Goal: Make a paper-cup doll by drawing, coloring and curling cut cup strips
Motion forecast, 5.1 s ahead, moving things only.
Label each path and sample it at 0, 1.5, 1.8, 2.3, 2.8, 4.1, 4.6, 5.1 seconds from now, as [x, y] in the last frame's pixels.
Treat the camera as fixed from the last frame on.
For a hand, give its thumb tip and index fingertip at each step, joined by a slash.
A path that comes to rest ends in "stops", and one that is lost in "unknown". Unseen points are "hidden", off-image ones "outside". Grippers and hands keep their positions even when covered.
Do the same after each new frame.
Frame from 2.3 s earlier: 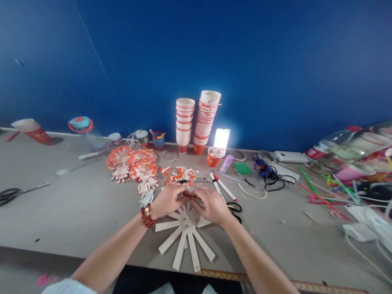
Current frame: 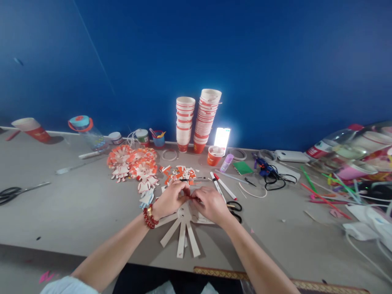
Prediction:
paper-cup doll with radial strips: [184, 213] [183, 212] [182, 209] [184, 215] [189, 221] [187, 224] stops
thin wooden curling stick: [192, 198] [194, 200] [193, 199] [201, 187] [194, 190] [192, 191] stops
left hand: [188, 196]/[189, 196] [185, 200]/[190, 199] [183, 184]/[185, 180] [185, 188]/[182, 186] [188, 194]/[190, 192] [190, 188]/[187, 197] [188, 193]/[189, 196] [191, 194]/[191, 196]
right hand: [194, 199]/[195, 202] [194, 203]/[193, 203] [196, 199]/[191, 201] [208, 189]/[204, 190] [198, 192]/[196, 195] [197, 195]/[193, 198] stops

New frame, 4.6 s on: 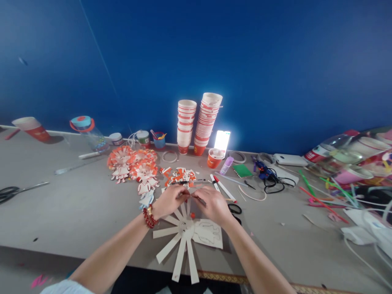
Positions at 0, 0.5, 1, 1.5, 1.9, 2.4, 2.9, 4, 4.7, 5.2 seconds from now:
paper-cup doll with radial strips: [187, 228] [187, 227] [185, 228] [187, 229] [187, 230] [187, 226] [188, 225] [189, 219] stops

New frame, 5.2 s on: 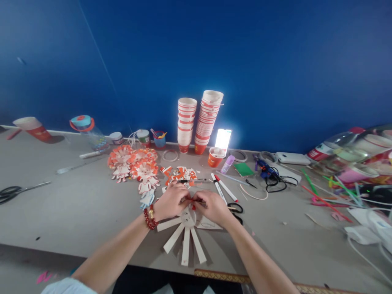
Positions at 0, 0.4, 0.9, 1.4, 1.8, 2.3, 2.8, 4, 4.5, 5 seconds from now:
paper-cup doll with radial strips: [189, 218] [189, 219] [189, 219] [194, 218] [206, 223] [206, 221] [196, 223] [191, 231] stops
thin wooden curling stick: [194, 200] [194, 202] [194, 203] [197, 200] [215, 205] [213, 198] [195, 195] stops
left hand: [192, 200]/[188, 202] [189, 202]/[188, 204] [190, 203]/[189, 205] [187, 201]/[192, 194] [190, 195]/[191, 188] [192, 196]/[191, 200] [189, 197]/[190, 197] [192, 195]/[193, 200] [191, 194]/[193, 199] [191, 192]/[189, 200]
right hand: [197, 203]/[196, 205] [197, 205]/[197, 207] [198, 206]/[197, 208] [204, 200]/[196, 196] [220, 201]/[217, 202] [216, 194]/[219, 198] [200, 196]/[196, 193] [200, 196]/[198, 201] stops

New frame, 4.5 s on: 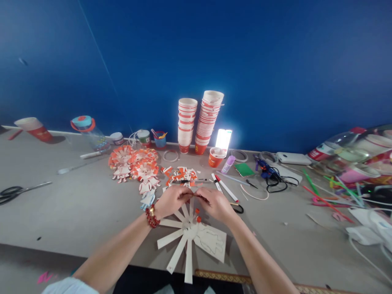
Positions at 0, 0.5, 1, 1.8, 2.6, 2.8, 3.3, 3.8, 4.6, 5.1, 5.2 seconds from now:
thin wooden curling stick: [195, 194] [194, 194] [193, 195] [194, 196] [194, 198] [194, 198] [194, 200] [194, 201] stops
left hand: [191, 194]/[193, 199] [192, 192]/[189, 200] [192, 195]/[192, 199] [193, 197]/[193, 200] [192, 199]/[191, 202] [193, 199]/[192, 203] [192, 201]/[191, 203] [191, 202]/[190, 202] stops
right hand: [201, 198]/[198, 201] [198, 198]/[197, 203] [197, 198]/[197, 201] [197, 198]/[197, 202] [197, 201]/[199, 207] [197, 200]/[199, 207] [198, 202]/[198, 206] [197, 203]/[198, 205] stops

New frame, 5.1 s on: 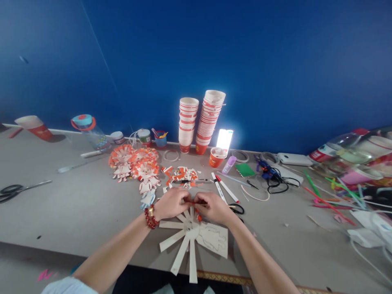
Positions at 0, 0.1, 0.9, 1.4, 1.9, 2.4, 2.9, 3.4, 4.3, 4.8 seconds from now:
paper-cup doll with radial strips: [192, 229] [193, 228] [189, 223] [190, 222] [191, 223] [191, 223] [194, 221] [198, 218] [196, 230] [195, 232]
thin wooden curling stick: [195, 203] [195, 204] [196, 204] [196, 205] [196, 206] [197, 208] [197, 208] [244, 210] [198, 196] [198, 196]
left hand: [192, 203]/[189, 205] [191, 204]/[189, 206] [193, 204]/[193, 206] [190, 205]/[190, 207] [191, 207]/[191, 208] [190, 209]/[190, 210] [194, 208]/[195, 201] [191, 195]/[195, 192] [192, 199]/[197, 199] [197, 197]/[197, 201]
right hand: [199, 206]/[198, 208] [199, 206]/[198, 208] [199, 206]/[198, 206] [197, 206]/[196, 208] [198, 208]/[200, 209] [200, 211]/[201, 211] [201, 205]/[198, 205] [209, 206]/[204, 200] [206, 198]/[203, 199] [204, 198]/[200, 199]

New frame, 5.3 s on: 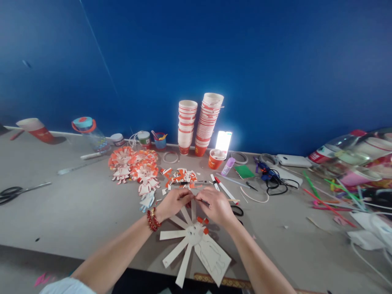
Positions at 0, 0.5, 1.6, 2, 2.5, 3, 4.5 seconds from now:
thin wooden curling stick: [197, 197] [195, 198] [194, 200] [194, 200] [194, 202] [194, 204] [193, 207]
left hand: [194, 195]/[192, 203] [193, 198]/[193, 202] [193, 201]/[192, 205] [192, 199]/[191, 206] [194, 203]/[192, 205] [195, 205]/[191, 207] [191, 209]/[189, 209]
right hand: [200, 199]/[197, 205] [200, 201]/[197, 202] [196, 202]/[198, 205] [196, 202]/[198, 207] [199, 203]/[199, 207] [198, 205]/[199, 209] [196, 209]/[194, 211]

